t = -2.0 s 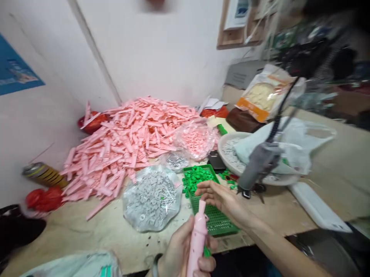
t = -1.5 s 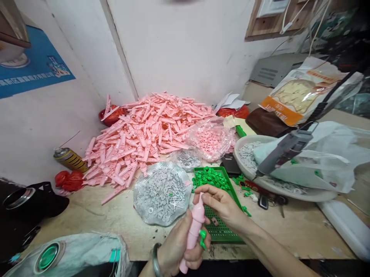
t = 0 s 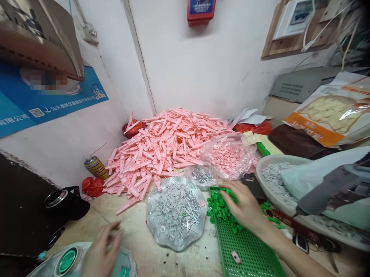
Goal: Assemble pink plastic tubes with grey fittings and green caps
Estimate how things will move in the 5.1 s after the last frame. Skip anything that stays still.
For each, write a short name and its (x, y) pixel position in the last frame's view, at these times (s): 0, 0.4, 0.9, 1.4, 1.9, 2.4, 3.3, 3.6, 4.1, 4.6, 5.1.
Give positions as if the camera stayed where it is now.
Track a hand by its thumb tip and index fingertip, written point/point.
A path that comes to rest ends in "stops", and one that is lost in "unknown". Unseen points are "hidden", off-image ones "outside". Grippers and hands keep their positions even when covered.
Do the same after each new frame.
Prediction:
pink plastic tube half: hidden hidden hidden (179, 146) (209, 222) (201, 233) (201, 227) (204, 230) (200, 231) (190, 232) (183, 234)
right hand: (224, 193)/(219, 190) (198, 175)/(201, 174) (206, 175)/(202, 176) (209, 168)/(208, 172) (200, 203)/(200, 209) (207, 230)/(205, 236) (211, 230)/(210, 231) (215, 231)/(211, 236) (211, 232)/(205, 239) (196, 232)/(194, 239) (188, 214)/(186, 219)

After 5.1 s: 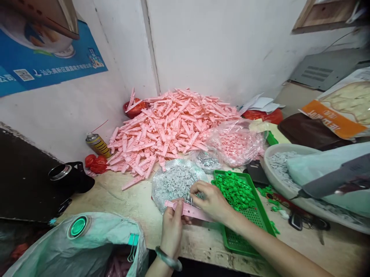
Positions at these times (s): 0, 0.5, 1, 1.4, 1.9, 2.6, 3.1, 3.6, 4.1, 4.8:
pink plastic tube half: (188, 210) (191, 212) (193, 211) (191, 209) (189, 208) (195, 225) (192, 222) (198, 218) (192, 203) (200, 207)
pink plastic tube half: hidden hidden hidden hidden hidden hidden hidden hidden (191, 196) (198, 203)
left hand: (184, 199)/(185, 201) (185, 200)/(186, 201) (186, 199)/(187, 200) (191, 199)/(193, 203) (185, 199)/(185, 199) (198, 210)/(196, 200) (193, 203)/(191, 199) (191, 202)/(186, 202) (193, 194)/(190, 190) (195, 203)/(197, 198)
right hand: (193, 193)/(191, 197) (197, 193)/(191, 195) (195, 184)/(192, 187) (199, 209)/(195, 214) (198, 206)/(190, 203) (194, 205)/(188, 208) (193, 187)/(182, 178) (167, 146)/(170, 140) (201, 208)/(189, 193) (209, 213)/(200, 202)

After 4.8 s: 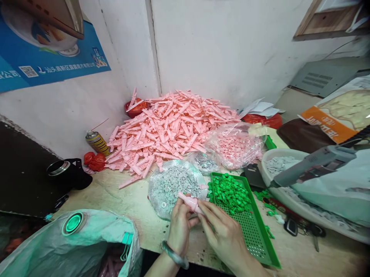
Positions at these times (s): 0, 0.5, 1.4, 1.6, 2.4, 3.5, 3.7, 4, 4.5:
pink plastic tube half: (195, 208) (195, 207) (195, 213) (195, 213) (201, 211) (202, 206) (202, 206) (199, 207) (186, 212)
pink plastic tube half: (194, 204) (195, 204) (195, 210) (195, 210) (202, 209) (202, 204) (203, 204) (199, 205) (188, 211)
left hand: (191, 204)/(193, 198) (195, 198)/(194, 197) (192, 202)/(194, 203) (192, 203)/(195, 203) (198, 195)/(196, 198) (200, 199)/(190, 196) (199, 199)/(189, 196) (198, 201)/(186, 197) (184, 199)/(181, 195)
right hand: (204, 214)/(195, 202) (203, 214)/(194, 203) (206, 222)/(195, 208) (206, 222)/(194, 207) (209, 218)/(207, 219) (235, 210)/(229, 207) (230, 214)/(225, 206) (222, 224)/(219, 206) (213, 200)/(210, 194)

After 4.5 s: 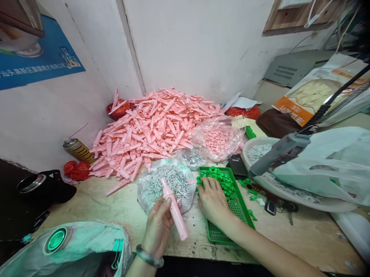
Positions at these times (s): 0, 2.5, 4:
grey electric screwdriver: (279, 154) (279, 154) (246, 213)
pink plastic tube half: (175, 210) (187, 211) (191, 226)
pink plastic tube half: (176, 209) (188, 211) (192, 226)
small green crank cap: hidden (193, 205) (200, 220)
left hand: (172, 198)/(169, 194) (182, 194)/(183, 191) (192, 201)/(194, 206)
right hand: (201, 194)/(199, 189) (194, 206)/(190, 204) (216, 213)/(220, 218)

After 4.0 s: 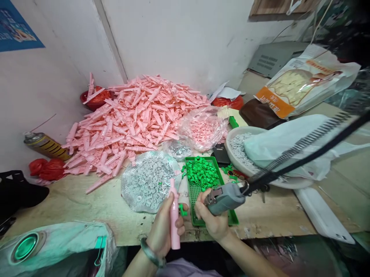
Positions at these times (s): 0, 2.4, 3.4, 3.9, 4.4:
grey electric screwdriver: (224, 199) (239, 202) (258, 254) (265, 181) (253, 146)
pink plastic tube half: (174, 216) (179, 220) (185, 224) (101, 245) hidden
pink plastic tube half: (175, 216) (180, 219) (186, 223) (102, 243) hidden
left hand: (175, 192)/(178, 196) (174, 195)/(183, 203) (181, 200)/(191, 215) (126, 233)/(129, 232) (145, 171)/(143, 176)
right hand: (197, 201)/(201, 205) (206, 201)/(211, 208) (206, 237)/(207, 242) (228, 188)/(224, 193) unknown

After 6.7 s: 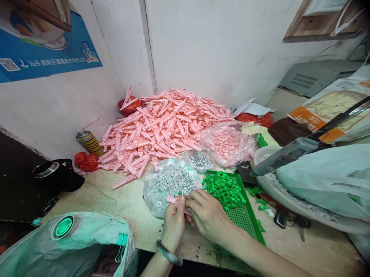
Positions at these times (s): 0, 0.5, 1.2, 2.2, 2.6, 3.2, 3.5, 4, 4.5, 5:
pink plastic tube half: (184, 206) (188, 210) (183, 208) (179, 206) (177, 207) (190, 226) (189, 224) (182, 228) (178, 212) (186, 206)
pink plastic tube half: hidden hidden hidden hidden hidden hidden hidden hidden (186, 210) (194, 201)
left hand: (186, 196)/(190, 204) (185, 199)/(185, 200) (181, 198)/(185, 198) (179, 197)/(185, 201) (177, 198)/(181, 198) (182, 211)/(182, 200) (191, 211)/(189, 199) (180, 207)/(178, 201) (178, 200)/(176, 197) (187, 198)/(187, 195)
right hand: (190, 206)/(188, 214) (184, 180)/(185, 182) (191, 206)/(189, 207) (187, 207)/(183, 212) (189, 224)/(176, 216) (193, 186)/(188, 186) (185, 200)/(185, 204) (164, 168)/(156, 167) (174, 182)/(174, 191) (196, 205)/(189, 194)

